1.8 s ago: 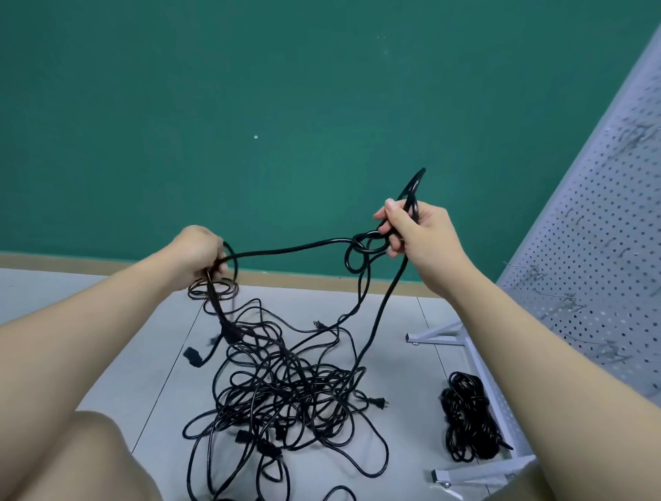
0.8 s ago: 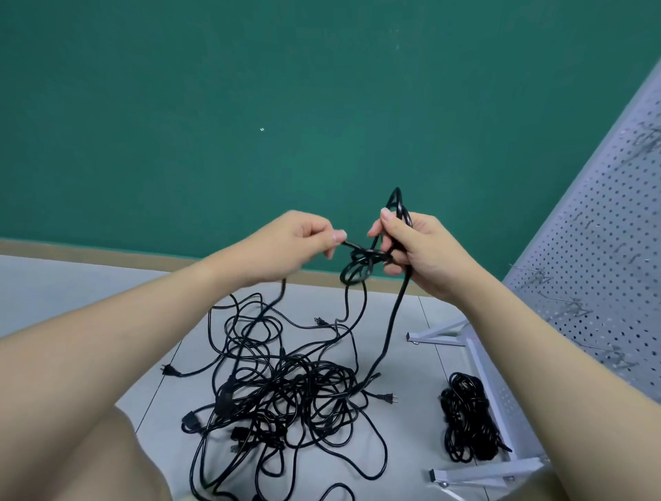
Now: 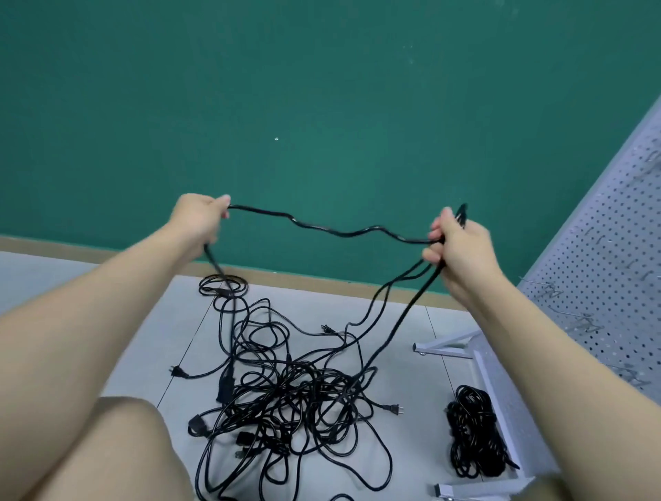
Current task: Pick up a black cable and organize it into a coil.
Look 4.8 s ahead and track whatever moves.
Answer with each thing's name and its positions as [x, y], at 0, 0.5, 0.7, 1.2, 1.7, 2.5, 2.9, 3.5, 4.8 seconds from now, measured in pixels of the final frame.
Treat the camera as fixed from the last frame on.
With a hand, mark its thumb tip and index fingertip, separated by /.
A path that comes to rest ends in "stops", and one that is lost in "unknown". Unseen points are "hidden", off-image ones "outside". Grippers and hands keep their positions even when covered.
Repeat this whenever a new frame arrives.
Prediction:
black power cable: [346, 233] [351, 275] [366, 261] [360, 237] [390, 267] [351, 227] [388, 256] [370, 240] [371, 253]
left hand: [236, 200]/[235, 218] [285, 224]/[279, 245] [322, 247]/[307, 267] [333, 218]/[327, 226] [391, 290]/[378, 303] [344, 160]/[358, 176] [385, 291]/[383, 294] [367, 187]/[374, 199] [379, 264]/[372, 283]
right hand: [437, 213]/[427, 230] [418, 216]/[403, 228] [430, 199]/[409, 207] [415, 219]/[402, 236] [430, 174]/[410, 170] [343, 283]/[347, 305] [427, 167]/[414, 193] [353, 286]/[376, 241] [400, 186]/[382, 205]

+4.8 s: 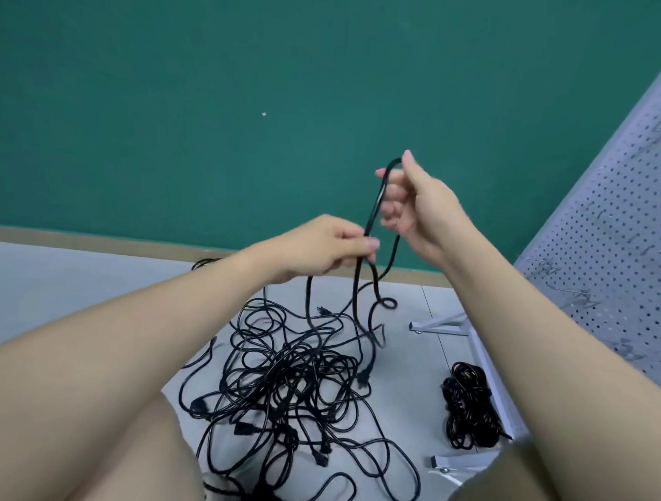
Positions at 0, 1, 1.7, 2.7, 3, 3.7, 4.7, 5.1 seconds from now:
black power cable: [367, 232] [319, 214] [318, 195] [345, 224] [365, 175] [376, 212] [400, 242] [381, 257]
left hand: [376, 244]/[368, 264] [286, 194]/[290, 185] [300, 139]/[308, 114] [292, 219]/[267, 239] [304, 208]/[322, 220] [348, 244]/[356, 253] [338, 243]/[323, 252] [374, 219]/[352, 230]
right hand: [397, 160]/[378, 181] [356, 268]/[353, 260] [301, 230]/[306, 220] [405, 248]/[419, 277] [399, 219]/[380, 232] [378, 218]/[367, 240] [414, 213]/[376, 241] [373, 220]/[346, 268]

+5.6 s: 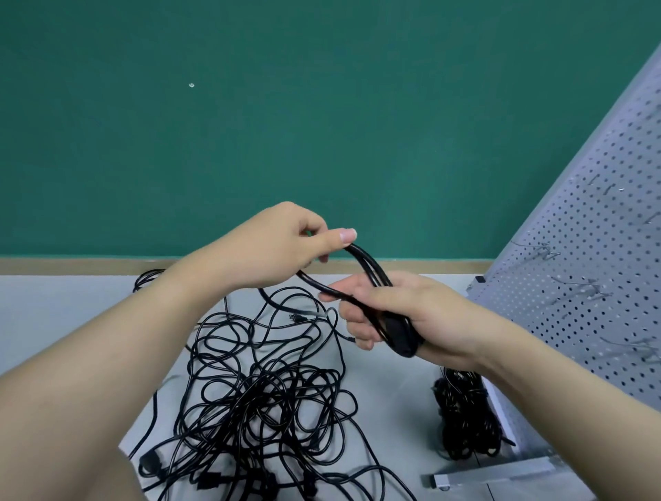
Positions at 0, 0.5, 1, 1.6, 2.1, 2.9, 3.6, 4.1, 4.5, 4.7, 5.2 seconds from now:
black power cable: [372, 287] [374, 296] [417, 265] [403, 264] [415, 257] [462, 246] [483, 234] [395, 284] [360, 338] [362, 346] [369, 311]
left hand: [356, 230]/[319, 261] [378, 241]/[333, 255] [338, 254]/[342, 297] [338, 230]/[348, 275] [340, 243]/[346, 266] [363, 280]/[336, 325] [350, 307]/[327, 305] [393, 299]/[356, 305] [383, 302]/[341, 265] [378, 296]/[319, 315] [347, 253]/[355, 267]
right hand: [345, 295]/[322, 304] [333, 324]/[312, 329] [390, 260]/[386, 262] [367, 270]/[344, 256] [380, 259]/[358, 239] [432, 233]/[429, 237] [451, 221]/[449, 220] [379, 227]/[339, 281] [367, 394]/[298, 372] [378, 398]/[304, 390] [343, 331]/[319, 326]

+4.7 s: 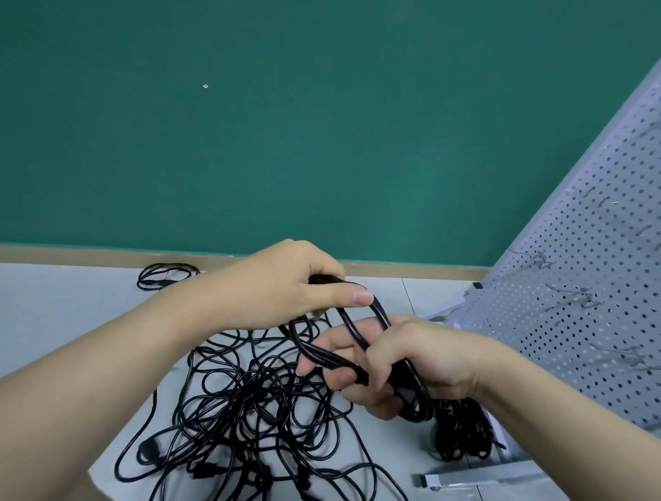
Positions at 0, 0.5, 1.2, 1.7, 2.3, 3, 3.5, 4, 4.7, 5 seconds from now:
black power cable: [362, 336] [370, 305] [380, 308] [379, 313] [416, 264] [397, 259] [450, 246] [429, 246] [369, 302] [370, 319]
left hand: [379, 290]/[322, 307] [350, 250]/[358, 263] [360, 253]/[327, 284] [334, 270]/[297, 291] [320, 232]/[290, 272] [369, 275]/[373, 323] [324, 292]/[301, 316] [366, 306]/[350, 306] [378, 304]/[326, 262] [359, 276]/[345, 251]
right hand: [375, 385]/[306, 375] [345, 322]/[322, 317] [350, 317]/[361, 337] [348, 329]/[336, 351] [389, 260]/[382, 271] [355, 261]/[365, 280] [418, 230]/[428, 234] [407, 220]/[381, 229] [333, 344]/[299, 325] [348, 353]/[325, 348]

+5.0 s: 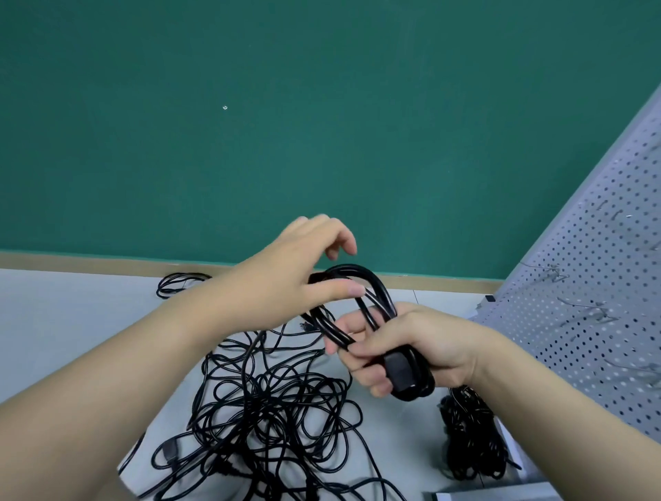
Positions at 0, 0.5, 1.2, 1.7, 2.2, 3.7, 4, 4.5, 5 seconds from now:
black power cable: [374, 329] [442, 281] [421, 268] [466, 249] [498, 249] [382, 328] [386, 334] [384, 315] [397, 285]
left hand: [364, 287]/[351, 263] [311, 285]/[285, 327] [386, 312]/[345, 347] [379, 322]/[355, 367] [359, 283]/[320, 296] [367, 254]/[328, 287] [378, 257]/[367, 280] [356, 251]/[322, 287] [323, 258]/[330, 303]
right hand: [353, 362]/[331, 356] [414, 272]/[402, 269] [385, 277]/[368, 266] [431, 238]/[424, 227] [487, 215]/[457, 237] [357, 338]/[324, 347] [358, 367]/[324, 356] [348, 337]/[332, 335] [360, 287]/[358, 287]

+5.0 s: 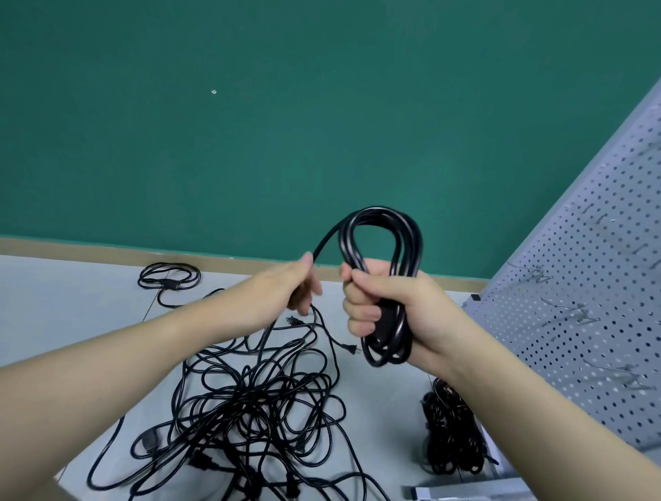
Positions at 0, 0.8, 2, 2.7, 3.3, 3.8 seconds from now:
black power cable: [384, 281] [379, 272] [375, 286] [415, 274] [411, 271] [391, 277]
left hand: [310, 251]/[316, 298] [358, 309]/[335, 357] [361, 285]/[356, 303] [326, 292]/[323, 319] [318, 222]/[283, 268] [344, 258]/[327, 303]
right hand: [347, 282]/[345, 282] [342, 271]/[345, 288] [355, 261]/[332, 298] [407, 289]/[378, 263] [399, 290]/[355, 270] [378, 305]/[324, 269]

